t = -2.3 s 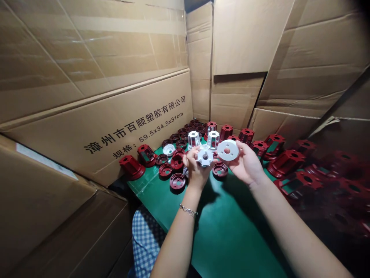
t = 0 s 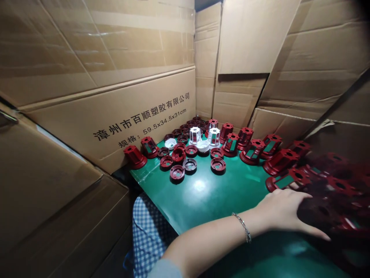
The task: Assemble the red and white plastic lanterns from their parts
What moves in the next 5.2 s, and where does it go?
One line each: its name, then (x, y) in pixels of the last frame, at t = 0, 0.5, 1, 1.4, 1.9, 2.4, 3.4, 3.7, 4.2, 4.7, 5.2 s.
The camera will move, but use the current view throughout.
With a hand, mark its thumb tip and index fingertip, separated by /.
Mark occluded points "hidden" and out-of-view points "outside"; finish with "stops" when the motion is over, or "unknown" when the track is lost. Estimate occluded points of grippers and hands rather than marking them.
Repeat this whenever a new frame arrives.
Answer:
dark maroon lantern body: hidden (263, 200) (170, 174) (181, 183) (178, 197) (188, 195) (188, 193) (188, 193) (188, 193) (190, 153) (192, 147)
dark maroon round cap: (190, 165) (190, 165) (190, 165) (190, 165) (189, 165) (225, 172) hidden hidden hidden (208, 138) (207, 136)
red lantern body: hidden (282, 213) (282, 213) (282, 213) (282, 213) (282, 213) (237, 184) (231, 162) (223, 156) (223, 156) hidden

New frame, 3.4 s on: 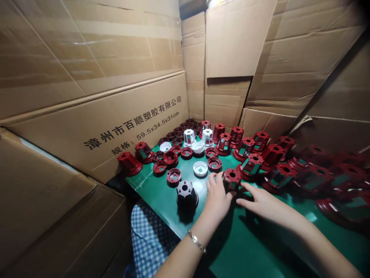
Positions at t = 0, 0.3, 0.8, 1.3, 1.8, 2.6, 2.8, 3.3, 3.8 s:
dark maroon lantern body: (186, 195) (186, 195) (186, 195) (185, 155) (187, 149) (192, 150) stops
red lantern body: (232, 181) (225, 161) (216, 156) (216, 156) hidden hidden hidden hidden hidden
left hand: (231, 192)/(224, 173) (226, 170)/(218, 158) (199, 211)/(195, 195) (195, 156)/(180, 150) (195, 150)/(182, 143) (197, 152)/(185, 143) stops
right hand: (237, 199)/(233, 186) (225, 175)/(225, 163) (227, 163)/(226, 163) (206, 128)/(200, 132) (209, 126)/(199, 129) (214, 126)/(204, 129) (204, 132)/(199, 132) (210, 129)/(204, 132) (213, 131)/(207, 131)

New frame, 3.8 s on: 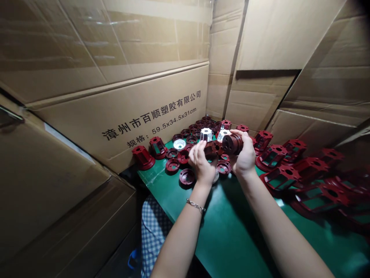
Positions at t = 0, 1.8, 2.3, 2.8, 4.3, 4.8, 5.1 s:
red lantern body: hidden (245, 159) (246, 156) (207, 146) (228, 147) (248, 161) (244, 164)
red round cap: (224, 168) (224, 168) (224, 168) (224, 168) (251, 140) (259, 141) (255, 147)
left hand: (217, 155)/(206, 142) (254, 161)/(231, 142) (263, 163)/(244, 147) (212, 143)/(195, 140) (235, 154)/(219, 139) (256, 171)/(245, 152) (250, 166)/(245, 162)

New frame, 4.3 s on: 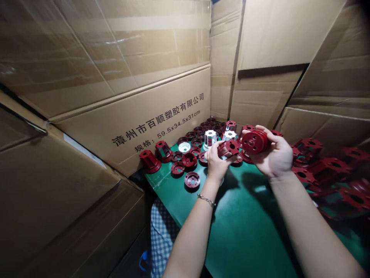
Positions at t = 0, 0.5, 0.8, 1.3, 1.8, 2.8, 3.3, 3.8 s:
red lantern body: (230, 150) (251, 164) (248, 167) (242, 173) (240, 165) (238, 177) stops
red round cap: (254, 142) (261, 143) (256, 149) (247, 152) (262, 144) (244, 157) (255, 149) (258, 149)
left hand: (240, 155)/(223, 141) (262, 174)/(250, 154) (255, 169)/(251, 164) (254, 168)/(242, 170) (248, 171)/(245, 149) (243, 168)/(241, 166) (244, 163)/(239, 166) (243, 162)/(238, 167)
right hand: (267, 134)/(258, 127) (277, 128)/(258, 127) (259, 142)/(250, 136) (241, 142)/(239, 141) (275, 127)/(258, 126) (239, 152)/(231, 151) (263, 135)/(253, 134) (266, 136)/(255, 135)

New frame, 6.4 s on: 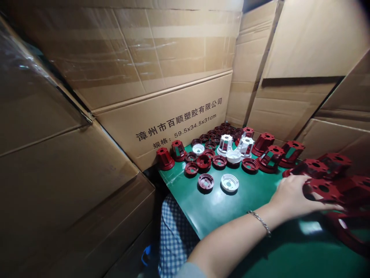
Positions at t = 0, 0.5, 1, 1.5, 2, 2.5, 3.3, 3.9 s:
red lantern body: (320, 192) (276, 172) (235, 150) (229, 151) (232, 153) (244, 157) (266, 167) (269, 175)
red round cap: (250, 165) (250, 165) (250, 165) (249, 163) (253, 164) (283, 156) (293, 153) (282, 159)
left hand: (343, 208)/(325, 192) (291, 184)/(277, 163) (247, 152)/(228, 143) (238, 151)/(221, 143) (242, 155)/(224, 145) (252, 159)/(234, 147) (276, 174)/(263, 154) (279, 182)/(266, 177)

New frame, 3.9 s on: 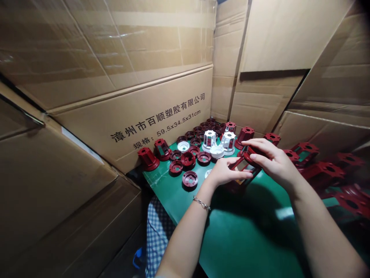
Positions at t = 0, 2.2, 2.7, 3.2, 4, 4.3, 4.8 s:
red lantern body: (344, 208) hidden (258, 147) (227, 133) (184, 130) (187, 134) (207, 134)
red round cap: (203, 158) (203, 158) (203, 158) (203, 158) (200, 166) (201, 160) (236, 136)

